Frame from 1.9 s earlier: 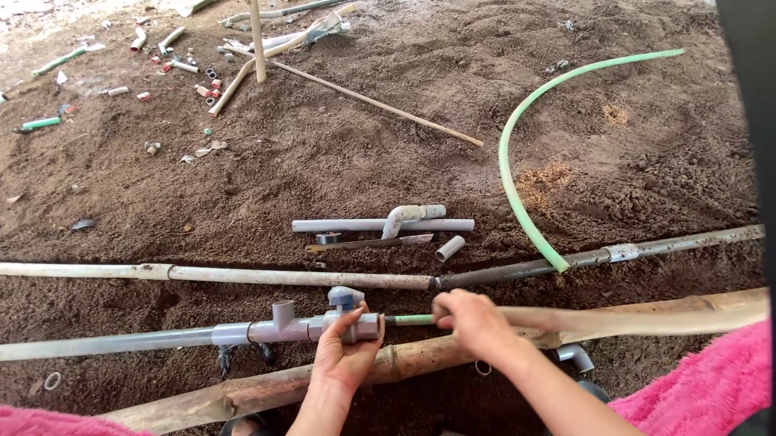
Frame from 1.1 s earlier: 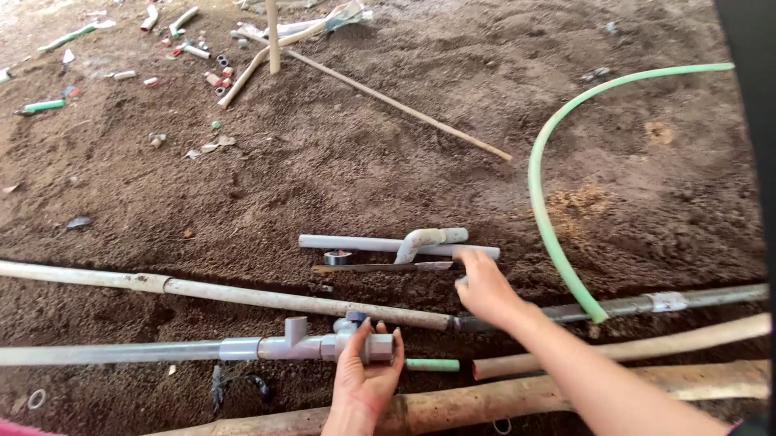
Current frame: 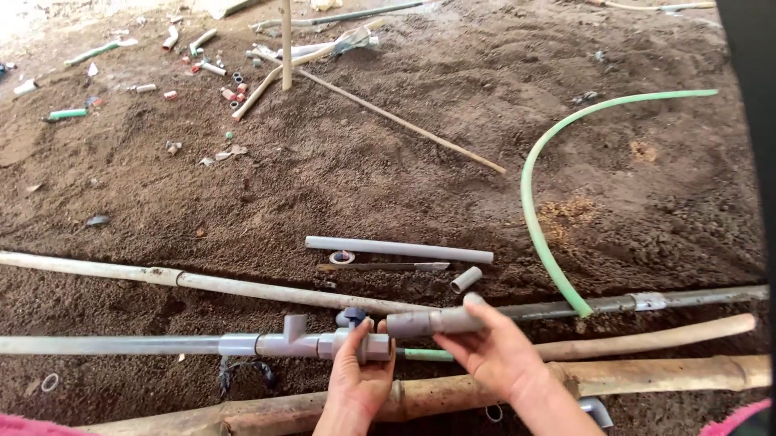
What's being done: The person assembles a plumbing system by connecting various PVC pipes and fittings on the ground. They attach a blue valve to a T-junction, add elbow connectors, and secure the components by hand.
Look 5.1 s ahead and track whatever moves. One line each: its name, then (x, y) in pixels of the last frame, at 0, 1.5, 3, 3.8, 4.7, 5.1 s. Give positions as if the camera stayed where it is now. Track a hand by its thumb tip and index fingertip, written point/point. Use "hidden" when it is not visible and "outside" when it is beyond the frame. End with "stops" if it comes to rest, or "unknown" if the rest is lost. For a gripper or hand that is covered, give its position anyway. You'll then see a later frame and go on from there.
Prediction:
long grey pipe with T-junction and blue-handled valve: (298, 345) (369, 388) (369, 388) (369, 388) (364, 377) (360, 378)
grey Z-shaped double elbow fitting: (451, 320) (471, 355) (491, 355) (497, 368) (529, 328) (517, 367)
left hand: (364, 324)/(365, 327) (410, 368)/(439, 383) (485, 424)/(481, 417) (474, 434)/(478, 435) (422, 378)/(433, 374) (433, 398)/(435, 358)
right hand: (473, 304)/(463, 304) (484, 325)/(449, 340) (486, 344)/(470, 341) (492, 336)/(494, 349) (535, 311)/(525, 307) (526, 350)/(520, 348)

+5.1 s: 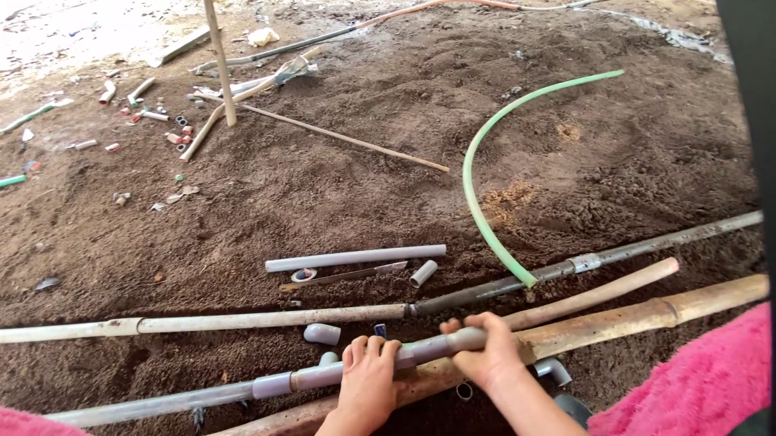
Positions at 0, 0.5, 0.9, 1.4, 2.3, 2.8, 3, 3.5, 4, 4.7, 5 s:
long grey pipe with T-junction and blue-handled valve: (323, 377) (314, 368) (305, 380) stops
grey Z-shaped double elbow fitting: (467, 339) (467, 333) (463, 324) (430, 326) (438, 352) (396, 372) (399, 362) (382, 373) (371, 363) (373, 361) (379, 340)
left hand: (399, 386)/(396, 347) (390, 373)/(390, 337) (372, 385)/(377, 348) (403, 367)/(393, 354) (417, 399)/(416, 398) (375, 412)/(360, 397) (385, 388)/(376, 357) (351, 317)/(360, 334) (337, 279)/(341, 302) (303, 268)/(310, 291) (295, 276)/(313, 280)
right hand: (474, 322)/(470, 322) (475, 323)/(469, 316) (466, 324)/(469, 311) (420, 314)/(410, 318) (426, 330)/(427, 345) (401, 425)/(391, 363) (407, 386)/(408, 363) (397, 396)/(397, 374) (374, 392)/(390, 385) (372, 356)/(349, 377) (381, 350)/(365, 363)

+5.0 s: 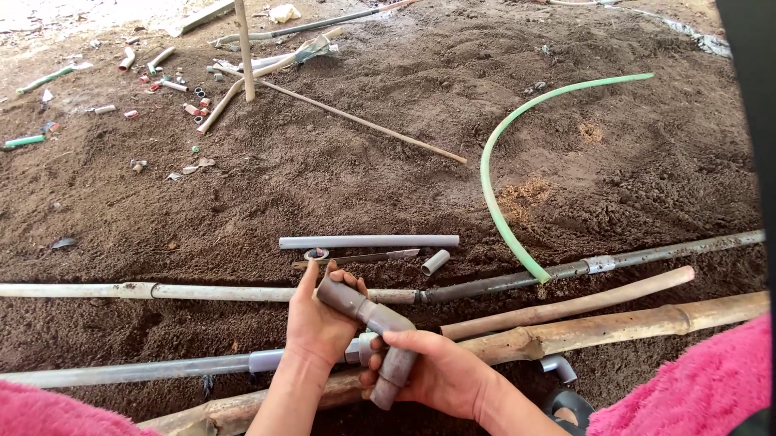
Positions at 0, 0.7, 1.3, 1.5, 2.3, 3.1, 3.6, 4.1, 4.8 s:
long grey pipe with T-junction and blue-handled valve: (276, 360) (276, 360) (276, 360) (326, 339) (350, 329) (313, 303) (311, 330) (325, 331) (324, 347)
grey Z-shaped double elbow fitting: (393, 326) (468, 310) (501, 301) stops
short grey pipe stub: (435, 262) (435, 262) (435, 262) (435, 262) (475, 254) (434, 321) (426, 330) (429, 327) (424, 340)
left hand: (309, 260)/(326, 265) (376, 318)/(385, 322) (381, 327)/(381, 324) (411, 366)/(394, 332) (447, 375)/(437, 343) (423, 342)/(413, 315) (412, 354)/(403, 324) (413, 352)/(403, 325) (411, 364)/(404, 332)
right hand: (392, 336)/(375, 348) (468, 281)/(452, 300) (480, 315)/(472, 314) (468, 306)/(458, 299) (486, 257)/(478, 249) (431, 329)/(423, 327) (427, 343)/(422, 332) (423, 334)/(422, 330) (415, 327)/(422, 340)

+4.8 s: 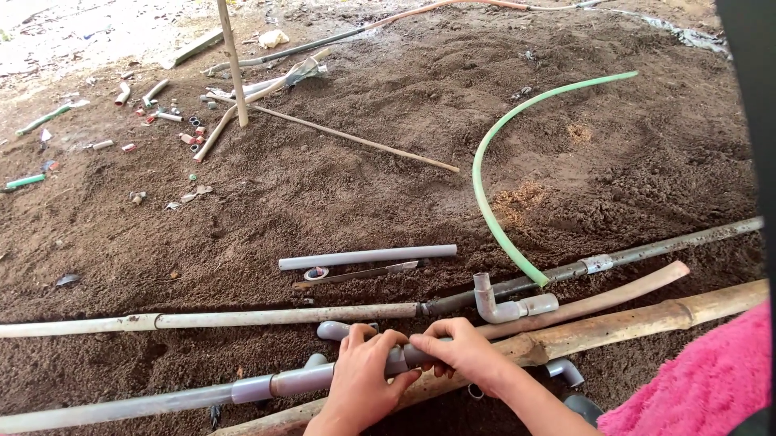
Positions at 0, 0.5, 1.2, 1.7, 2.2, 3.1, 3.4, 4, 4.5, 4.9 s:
long grey pipe with T-junction and blue-handled valve: (307, 380) (307, 386) (312, 382) (309, 379) (291, 379) (291, 382) (300, 378) (310, 376) stops
left hand: (412, 378)/(404, 346) (407, 386)/(397, 358) (405, 355)/(396, 355) (378, 353)/(367, 324) (343, 349)/(339, 341) (342, 362)/(345, 354) (356, 331)/(360, 344) (418, 346)/(410, 348) (390, 317)/(398, 329) (377, 302)/(395, 316)
right hand: (415, 340)/(422, 353) (430, 358)/(425, 358) (430, 357)/(426, 360) (440, 353)/(450, 338) (420, 345)/(436, 320) (427, 362)/(419, 346) (430, 358)/(420, 353) (426, 368)/(408, 355) (429, 324)/(430, 313) (439, 292)/(432, 292)

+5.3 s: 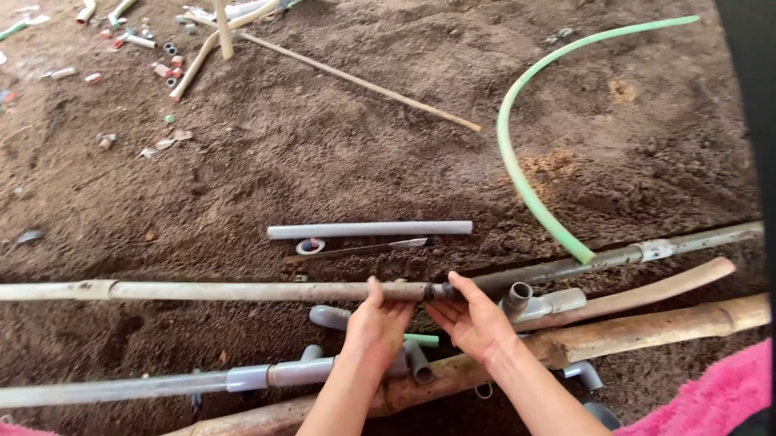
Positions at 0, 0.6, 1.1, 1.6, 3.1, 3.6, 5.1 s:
long off-white pipe: (97, 289) (88, 295) (72, 316) (69, 322) (63, 331) (38, 356) (75, 343)
long dark muddy pipe with a pale collar: (655, 249) (674, 252) (712, 267) outside (769, 281) (733, 295) (733, 295)
straight purplish-grey connector pipe: hidden (440, 301) (451, 324) (480, 333) (492, 339) (450, 347) (508, 333)
left hand: (368, 283)/(393, 283) (353, 294)/(371, 290) (344, 315)/(358, 310) (344, 320)/(358, 315) (437, 300)/(431, 331) (412, 302)/(432, 307) (404, 335)/(406, 327)
right hand: (455, 278)/(448, 282) (467, 288)/(461, 293) (494, 307)/(486, 314) (542, 322)/(544, 327) (542, 303)/(541, 311) (464, 344)/(466, 369) (511, 322)/(504, 325)

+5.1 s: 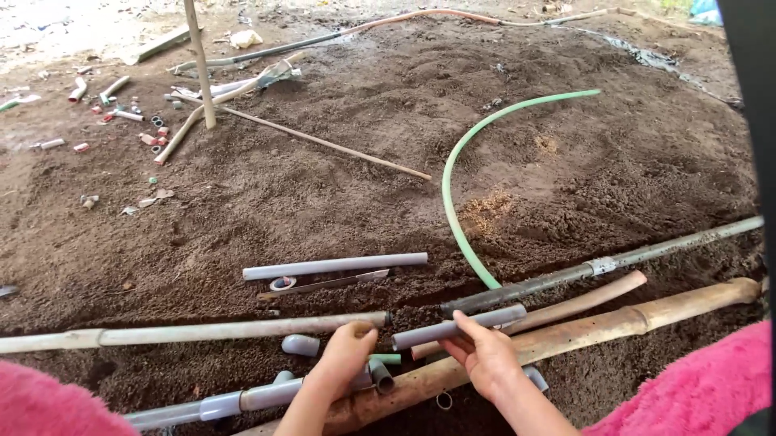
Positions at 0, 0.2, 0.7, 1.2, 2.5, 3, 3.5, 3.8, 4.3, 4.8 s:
long grey pipe with T-junction and blue-handled valve: (276, 395) (274, 395) (273, 395) (269, 382) (267, 363) (269, 373) (269, 384) (270, 385) (267, 389) (263, 390)
straight purplish-grey connector pipe: (460, 327) (460, 330) (442, 347) (439, 351) (439, 327) (436, 329) (435, 337) (427, 341) (425, 350) (435, 367)
left hand: (372, 336)/(375, 331) (366, 375)/(352, 364) (354, 373)/(354, 364) (349, 378)/(342, 346) (348, 349)/(339, 325) (346, 359)/(343, 335) (366, 386)/(348, 355) (365, 380)/(346, 356) (364, 382)/(346, 360) (356, 381)/(342, 367)
right hand: (461, 317)/(456, 321) (458, 321)/(453, 327) (437, 336)/(435, 347) (435, 340)/(430, 346) (435, 329)/(427, 322) (429, 328)/(423, 332) (428, 333)/(420, 336) (420, 338)/(413, 345) (403, 386)/(393, 351) (387, 375)/(387, 362)

